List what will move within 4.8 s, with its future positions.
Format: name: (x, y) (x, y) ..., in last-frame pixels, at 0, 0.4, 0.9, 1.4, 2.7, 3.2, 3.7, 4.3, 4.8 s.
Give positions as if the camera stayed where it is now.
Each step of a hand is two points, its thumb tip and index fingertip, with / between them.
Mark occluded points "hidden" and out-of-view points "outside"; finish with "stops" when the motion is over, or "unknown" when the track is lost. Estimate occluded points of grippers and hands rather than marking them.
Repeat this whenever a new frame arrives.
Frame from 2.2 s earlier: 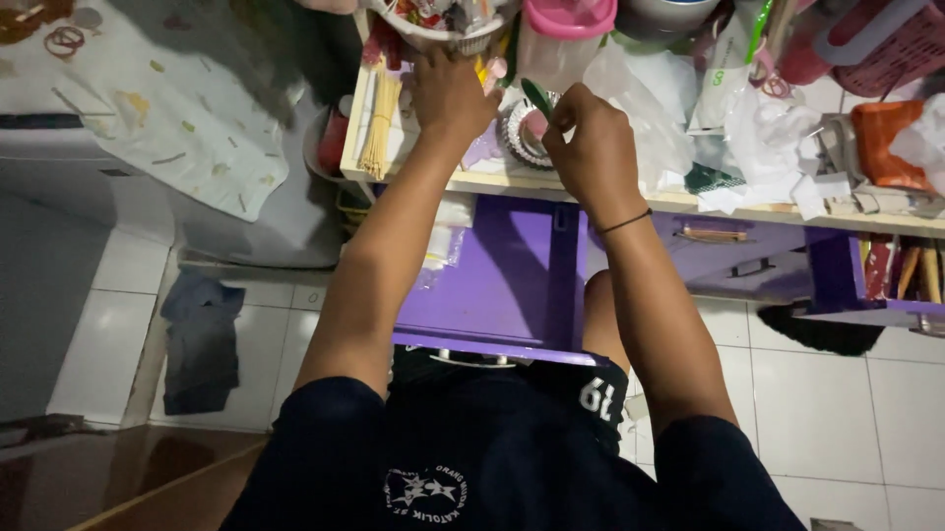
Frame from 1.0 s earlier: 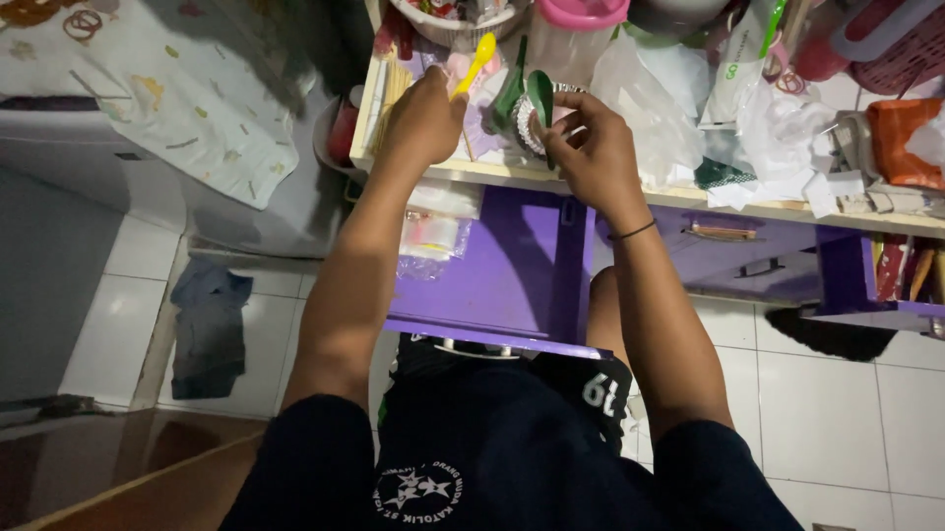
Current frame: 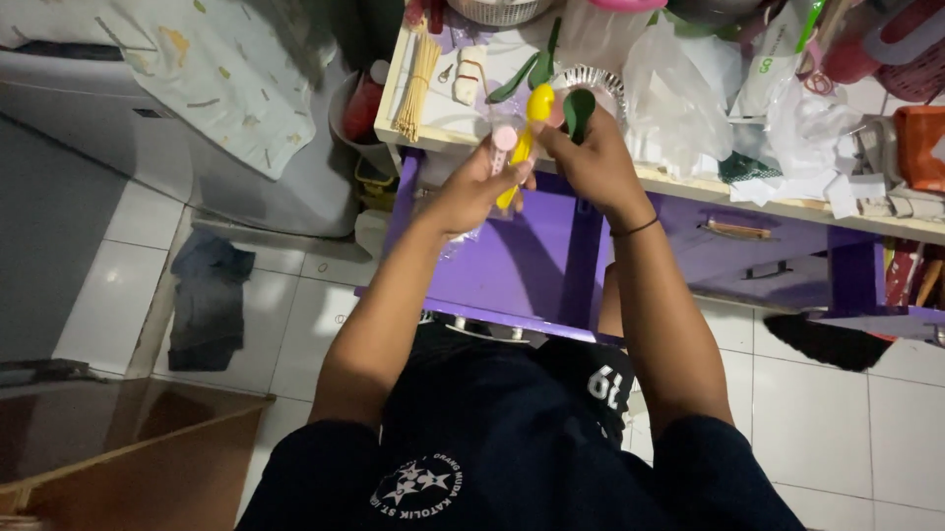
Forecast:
green plastic spoon: (579, 112) (587, 164) (541, 186) hidden (549, 188) (591, 217) (617, 208) (589, 183) (561, 188)
green plastic spoon: (543, 62) (543, 62) (543, 62) (543, 62) (543, 62) (543, 62) (548, 41) (534, 139) (543, 178)
yellow plastic spoons: (526, 140) (541, 202) (535, 233) (510, 207) hidden (514, 187) stops
pink scoop in clear wrapper: (502, 148) (513, 191) (524, 184) hidden (521, 196) (534, 187) stops
left hand: (528, 166)/(531, 141) (526, 201)/(538, 195) (530, 197)/(516, 193) (533, 171)/(523, 173) (504, 204)/(493, 205) (535, 63)/(525, 69) (528, 53)/(525, 71) (518, 136)/(524, 127) (553, 179)/(561, 162)
right hand: (539, 125)/(550, 125) (548, 175)/(556, 195) (531, 210)/(544, 218) (518, 167)/(525, 173) (540, 202)/(541, 199) (563, 233)/(563, 238) (579, 215)/(580, 217) (600, 193)/(586, 167) (571, 198)/(573, 187)

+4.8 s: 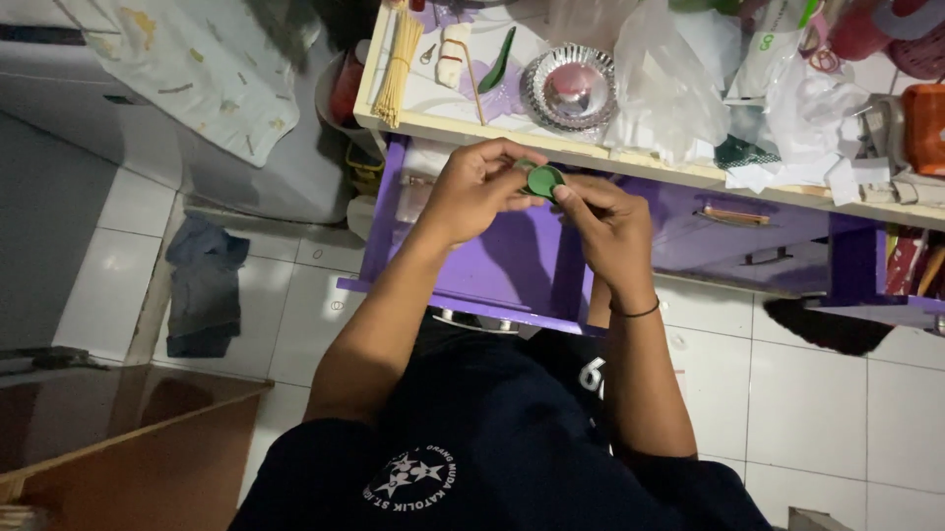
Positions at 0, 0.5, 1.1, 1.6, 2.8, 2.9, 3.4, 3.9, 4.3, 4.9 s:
green plastic spoon: (545, 181) (552, 209) (573, 180) (578, 181) (525, 214) (538, 206) (525, 213) (526, 208) hidden hidden
green plastic spoon: (526, 171) (550, 202) (573, 181) (577, 182) (525, 213) (538, 205) (525, 213) (525, 208) hidden hidden
green plastic spoon: (498, 62) (498, 62) (498, 62) (498, 62) (520, 196) (537, 203) (525, 213) (526, 208) hidden hidden
left hand: (535, 172)/(544, 154) (542, 192)/(549, 167) (511, 190)/(538, 148) (507, 145)/(513, 117) (507, 211)/(523, 171) (517, 222)/(529, 171) (528, 215)/(540, 185) (521, 207)/(521, 196) (522, 185)/(529, 180) (502, 175)/(501, 176)
right hand: (555, 191)/(557, 180) (551, 207)/(552, 208) (571, 187)/(557, 197) (576, 188)/(564, 203) (534, 216)/(541, 219) (545, 211)/(551, 213) (534, 228)/(547, 223) (525, 254)/(523, 241) (538, 193)/(539, 195) (521, 163)/(533, 164)

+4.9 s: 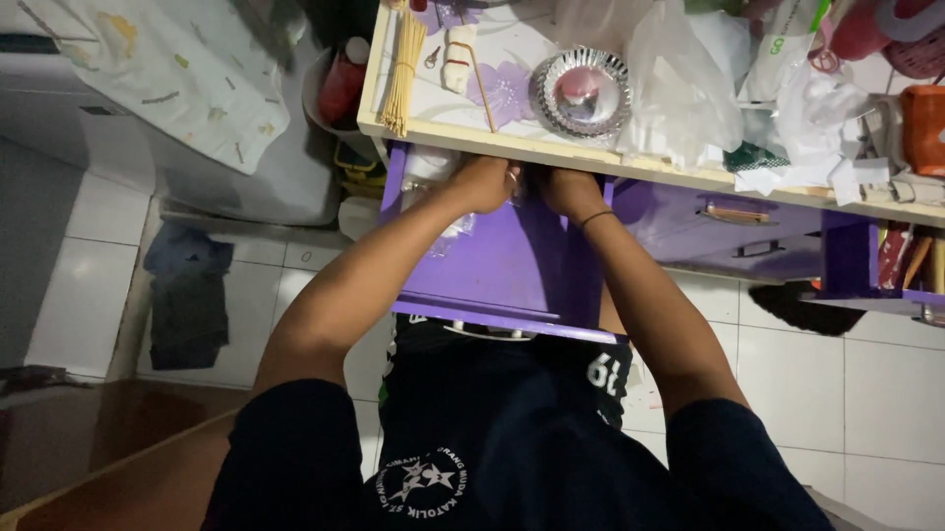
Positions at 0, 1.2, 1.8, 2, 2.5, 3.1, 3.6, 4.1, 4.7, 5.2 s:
silver foil plate: (580, 93) (580, 93) (587, 90) (576, 88) (593, 127) (620, 152) (691, 125) (632, 129) (604, 158) (574, 233)
foil plates in clear plastic bag: hidden hidden (587, 94) (576, 91) (591, 132) (550, 143) (550, 193) (559, 236) (564, 239) (552, 277)
left hand: (512, 179)/(510, 178) (541, 222)/(537, 204) (559, 92)/(533, 98) (542, 73)/(526, 79) (559, 128)/(530, 121) (514, 162)/(517, 144) (527, 164)/(521, 137) (559, 196)/(553, 180) (560, 197)/(553, 188) (555, 216)/(553, 209)
right hand: (528, 165)/(540, 164) (558, 223)/(547, 197) (621, 193)/(624, 197) (627, 185)/(628, 188) (623, 144)/(642, 133) (653, 156)/(653, 151) (692, 160)/(739, 128) (664, 144)/(697, 108) (633, 167)/(652, 127) (612, 218)/(596, 198)

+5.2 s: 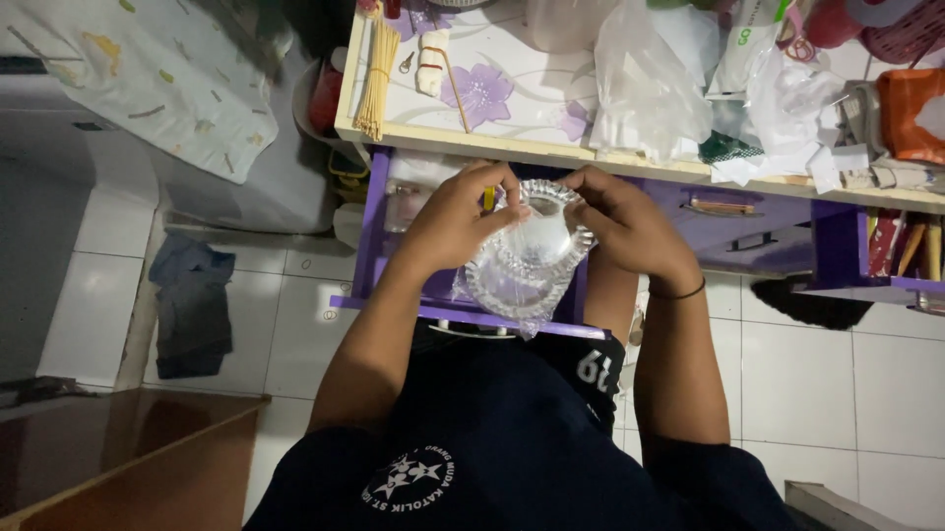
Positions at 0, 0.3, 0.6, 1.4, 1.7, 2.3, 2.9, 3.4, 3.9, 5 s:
silver foil plate: (542, 229) (546, 218) (571, 180) (539, 212) (531, 217) (531, 221) (519, 220) (506, 205) (514, 201) (528, 239)
foil plates in clear plastic bag: (517, 271) (536, 259) (547, 211) (510, 219) (510, 221) (513, 226) (513, 223) (503, 208) (514, 201) (528, 239)
left hand: (518, 212)/(515, 205) (531, 202)/(516, 182) (505, 320)/(502, 134) (555, 284)/(515, 142) (517, 292)/(505, 159) (548, 297)/(524, 164) (560, 283)/(522, 157) (554, 280)/(485, 136) (554, 260)/(496, 142) (513, 269)/(516, 245)
right hand: (577, 213)/(561, 194) (544, 217)/(553, 177) (579, 174)/(596, 134) (558, 186)/(557, 185) (544, 199)/(552, 195) (544, 201)/(558, 188) (534, 215)/(535, 211) (537, 220)/(537, 224) (544, 209)/(550, 211) (558, 237)/(567, 207)

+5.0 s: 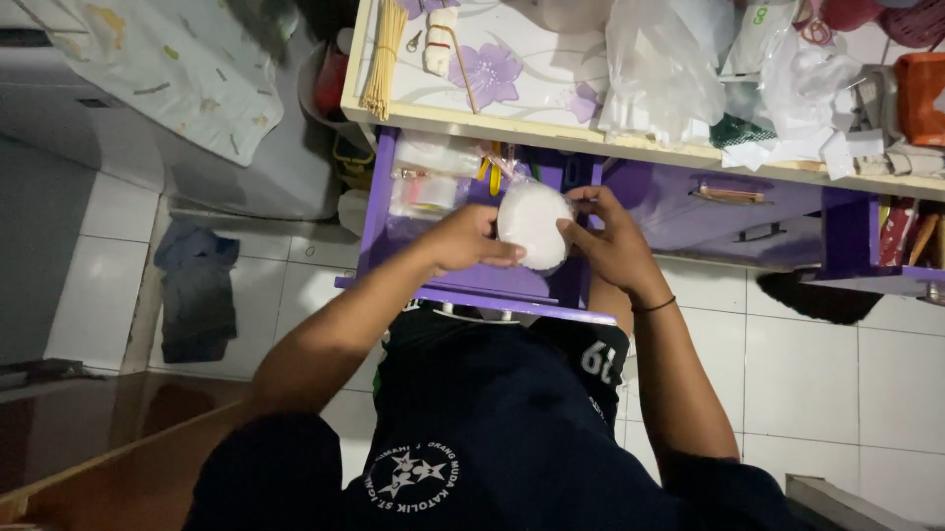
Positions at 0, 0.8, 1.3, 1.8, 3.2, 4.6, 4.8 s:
silver foil plate: (534, 224) (514, 160) (510, 165) (522, 169) stops
foil plates in clear plastic bag: (534, 224) (514, 160) (510, 165) (522, 169) stops
small white packet with rubber band: (439, 41) (439, 41) (439, 41) (439, 41) (439, 48) (469, 156) (446, 185)
left hand: (520, 254)/(523, 231) (526, 179)/(516, 161) (521, 181)/(493, 173) (451, 142)/(432, 135) (442, 70)/(411, 68) (441, 123)/(441, 146) (383, 131)/(383, 132)
right hand: (565, 222)/(574, 192) (530, 180)/(532, 158) (530, 183)/(531, 161) (496, 119)/(506, 125) (482, 60)/(489, 69) (482, 163)/(483, 135) (466, 202)/(454, 168)

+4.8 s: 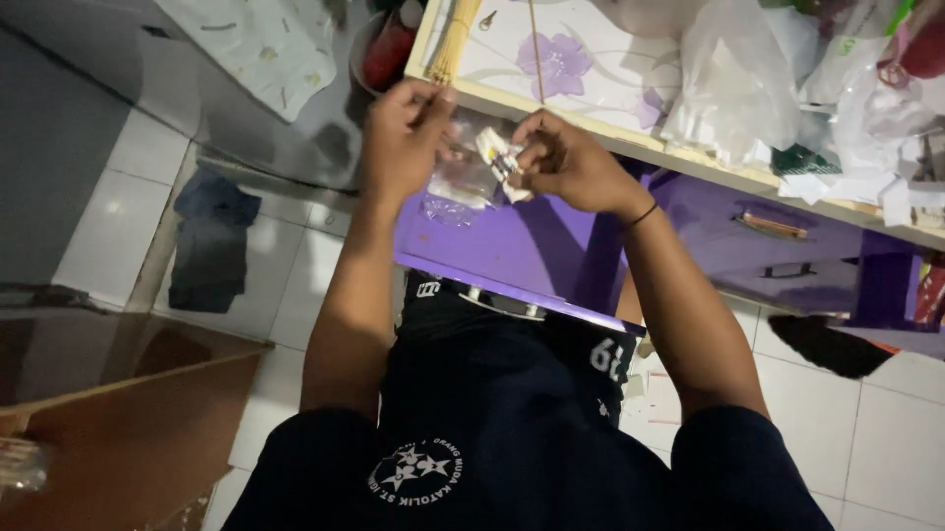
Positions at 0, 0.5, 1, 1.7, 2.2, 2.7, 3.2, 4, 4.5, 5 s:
small white packet with rubber band: (503, 164) (459, 167) (452, 166) (464, 168) (473, 170) stops
left hand: (453, 98)/(450, 100) (420, 165)/(417, 159) (434, 178)/(428, 170) (462, 157)/(456, 148) (491, 30)/(476, 13) (515, 14)/outside (558, 59)/(559, 53) (562, 77)/(557, 50) unknown
right hand: (519, 185)/(513, 148) (464, 181)/(461, 162) (468, 183)/(465, 173) (479, 182)/(491, 174) (553, 67)/(554, 66) (568, 82)/(570, 84) (573, 64)/(572, 69) (582, 60)/(571, 60) stops

